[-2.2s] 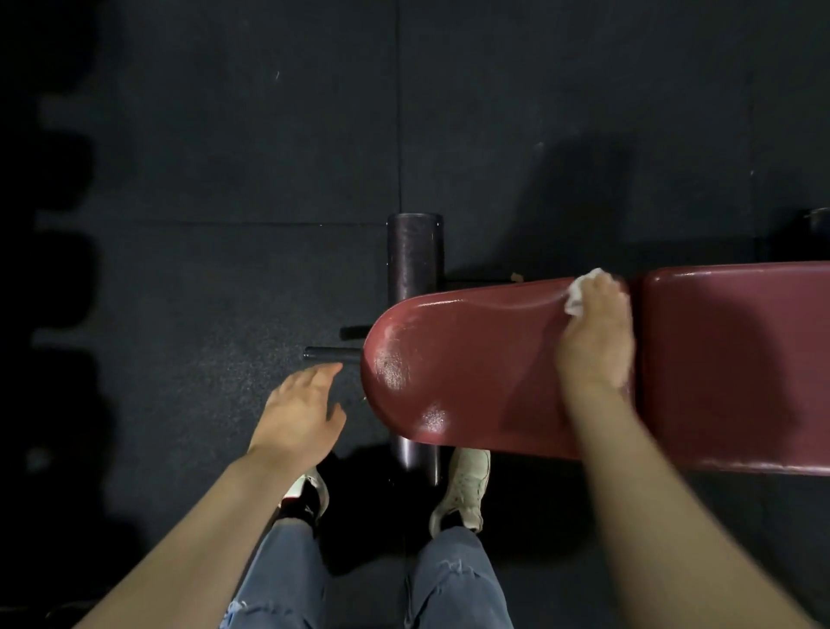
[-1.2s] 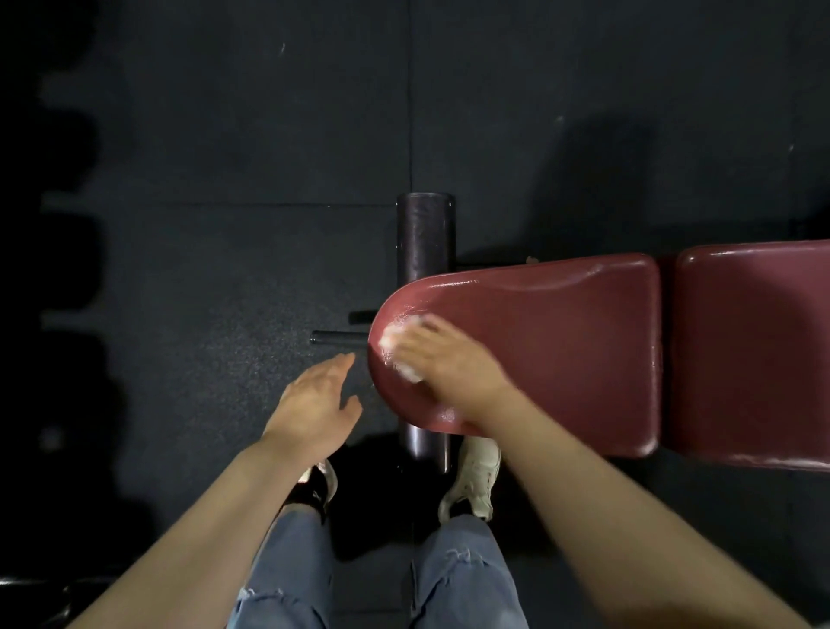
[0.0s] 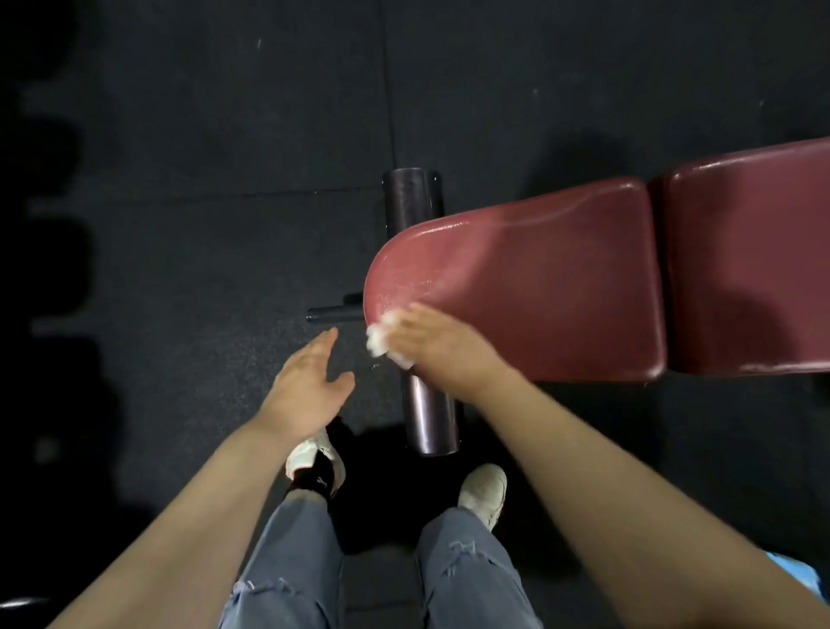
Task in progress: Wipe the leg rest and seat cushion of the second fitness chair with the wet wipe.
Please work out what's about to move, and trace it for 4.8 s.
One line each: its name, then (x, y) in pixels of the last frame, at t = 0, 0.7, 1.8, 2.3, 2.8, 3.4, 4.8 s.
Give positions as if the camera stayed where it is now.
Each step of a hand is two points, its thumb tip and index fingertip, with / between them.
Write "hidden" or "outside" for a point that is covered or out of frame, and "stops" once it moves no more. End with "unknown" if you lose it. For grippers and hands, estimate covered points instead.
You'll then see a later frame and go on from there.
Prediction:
white wet wipe: (381, 338) (495, 315) (400, 358) (645, 340) (440, 344) (634, 364) (409, 356)
left hand: (349, 369)/(332, 324) (368, 390)/(355, 341) (383, 401)/(370, 349) (412, 406)/(397, 353) (407, 409)/(393, 359) (422, 413)/(404, 360) (358, 335)/(356, 289)
right hand: (406, 353)/(393, 345) (515, 338)/(490, 320) (419, 376)/(405, 366) (641, 378)/(633, 341) (468, 378)/(448, 371) (681, 408)/(629, 387) (439, 369)/(422, 363)

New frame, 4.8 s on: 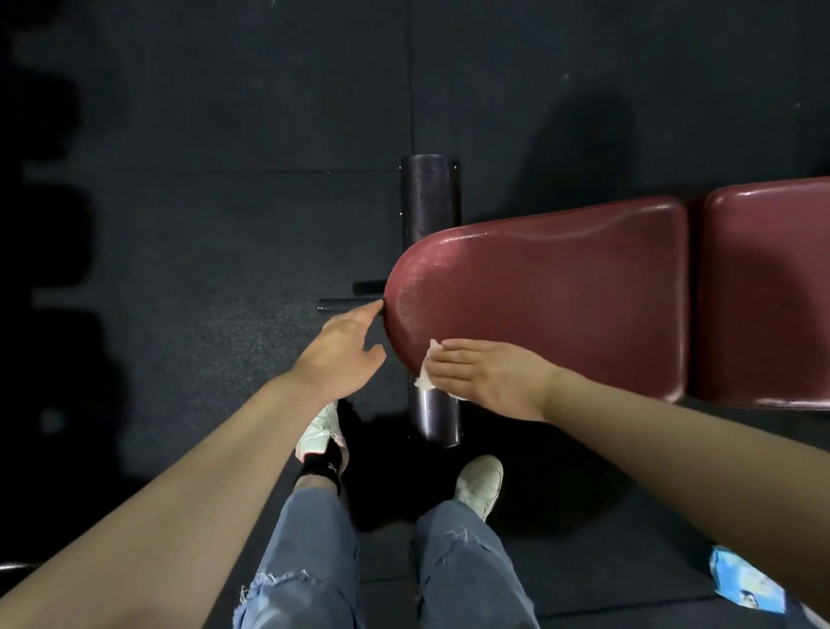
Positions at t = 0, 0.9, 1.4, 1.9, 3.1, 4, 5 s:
white wet wipe: (428, 367) (505, 242) (511, 297) (549, 315) (639, 376) (641, 475) hidden
left hand: (378, 343)/(376, 294) (411, 342)/(400, 281) (445, 340)/(439, 274) (476, 344)/(476, 277) (516, 357)/(528, 296) (539, 382)/(547, 317) outside
right hand: (458, 383)/(440, 374) (527, 261)/(516, 237) (541, 322)/(526, 298) (580, 344)/(571, 325) (652, 405)/(654, 407) (664, 494)/(650, 482) unknown

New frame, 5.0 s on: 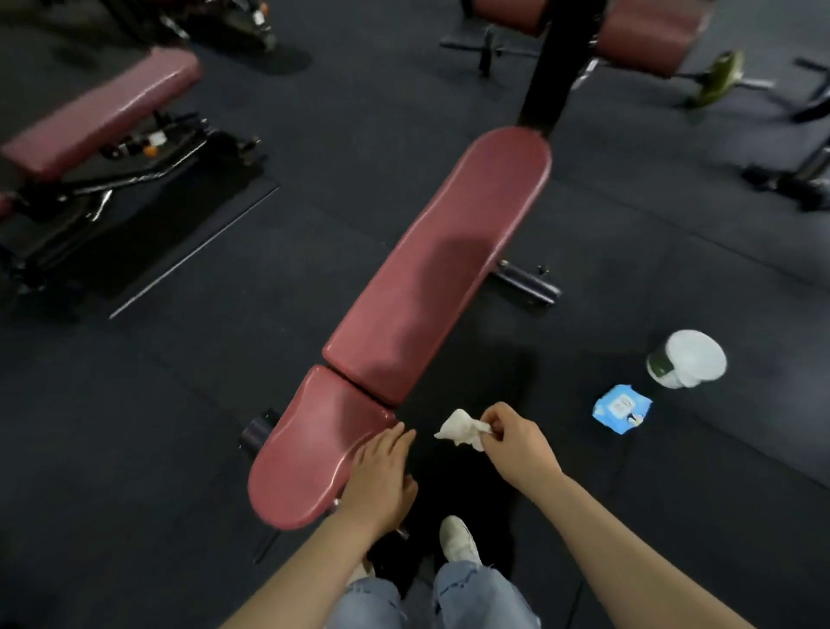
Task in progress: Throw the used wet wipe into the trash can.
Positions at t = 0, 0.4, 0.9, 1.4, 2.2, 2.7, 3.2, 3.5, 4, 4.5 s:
white wet wipe: (462, 429) (600, 475) outside outside outside outside hidden hidden hidden hidden
left hand: (408, 474)/(411, 423) (546, 466)/(555, 430) outside outside outside (802, 289)/(784, 283) (763, 306)/(746, 300) (696, 343)/(685, 338) (629, 385)/(621, 381) (620, 395)/(613, 391)
right hand: (484, 429)/(483, 430) (626, 502)/(624, 499) outside outside outside outside (823, 315)/(813, 314) (740, 346)/(732, 346) (653, 395)/(650, 390) (641, 392)/(641, 393)

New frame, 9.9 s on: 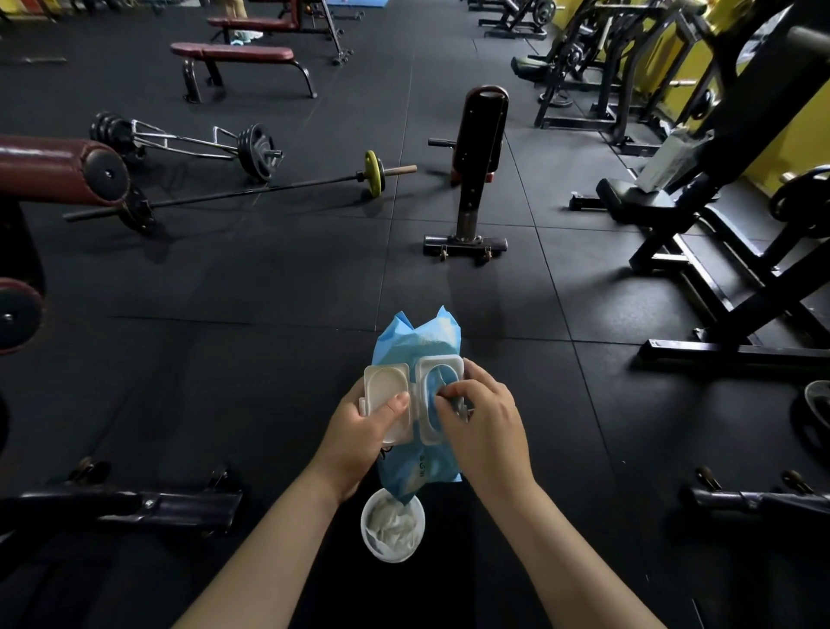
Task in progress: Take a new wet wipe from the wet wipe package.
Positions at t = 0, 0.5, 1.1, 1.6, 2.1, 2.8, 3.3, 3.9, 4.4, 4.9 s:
blue wet wipe package: (418, 403) (421, 411) (421, 417) (423, 425) (432, 433) (432, 442) (420, 440) (400, 444) (418, 448) (425, 459)
white wet wipe: hidden hidden hidden (442, 420) (459, 434) (456, 443) (453, 431) (493, 457) (466, 488) (474, 510)
left hand: (406, 393)/(408, 381) (413, 401)/(415, 388) (407, 409)/(410, 395) (402, 410)/(398, 398) (414, 417)/(412, 403) (416, 425)/(412, 407) (409, 425)/(401, 414) (387, 435)/(389, 425) (401, 435)/(403, 424) (411, 429)/(417, 413)
right hand: (435, 399)/(437, 400) (446, 408)/(448, 420) (445, 416)/(449, 427) (455, 426)/(457, 439) (477, 439)/(471, 446) (467, 426)/(474, 436) (474, 426)/(470, 435) (496, 417)/(495, 429) (435, 437)/(457, 446) (445, 435)/(465, 464)

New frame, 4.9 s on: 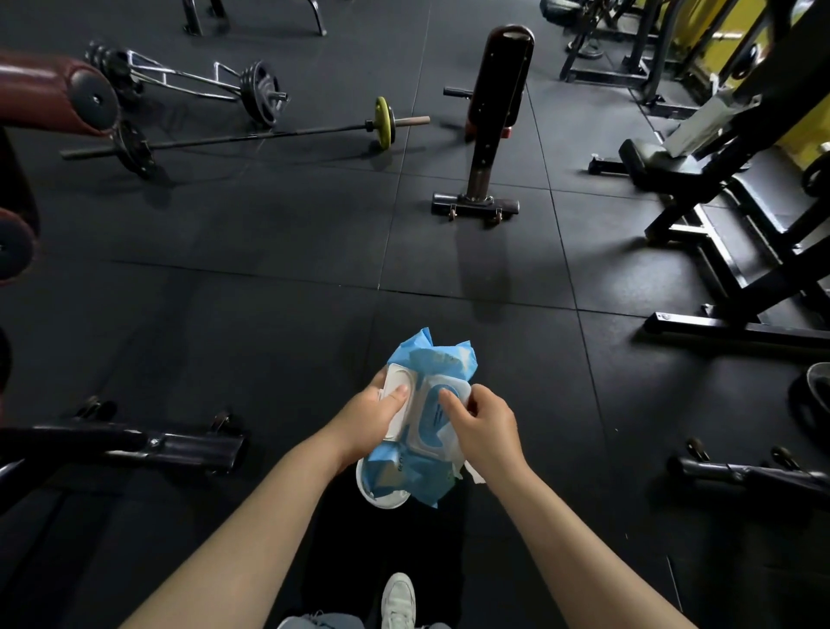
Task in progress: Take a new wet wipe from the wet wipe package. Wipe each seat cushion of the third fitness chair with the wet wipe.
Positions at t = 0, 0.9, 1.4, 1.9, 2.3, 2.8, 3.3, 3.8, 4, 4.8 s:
blue wet wipe package: (421, 415) (415, 417) (438, 439) (499, 496) (505, 518) (505, 518) (505, 518) hidden hidden hidden
white wet wipe: (466, 462) (450, 464) (501, 491) (620, 507) (638, 473) (735, 475) outside outside outside outside
left hand: (407, 380)/(414, 365) (409, 394)/(405, 352) (453, 429)/(455, 400) (546, 458)/(547, 421) (641, 464)/(638, 451) (781, 442)/(774, 459) outside outside outside outside
right hand: (441, 388)/(460, 418) (434, 393)/(431, 405) (477, 433)/(489, 438) (622, 494)/(631, 471) (660, 464)/(663, 458) (748, 508)/(741, 511) outside outside outside outside

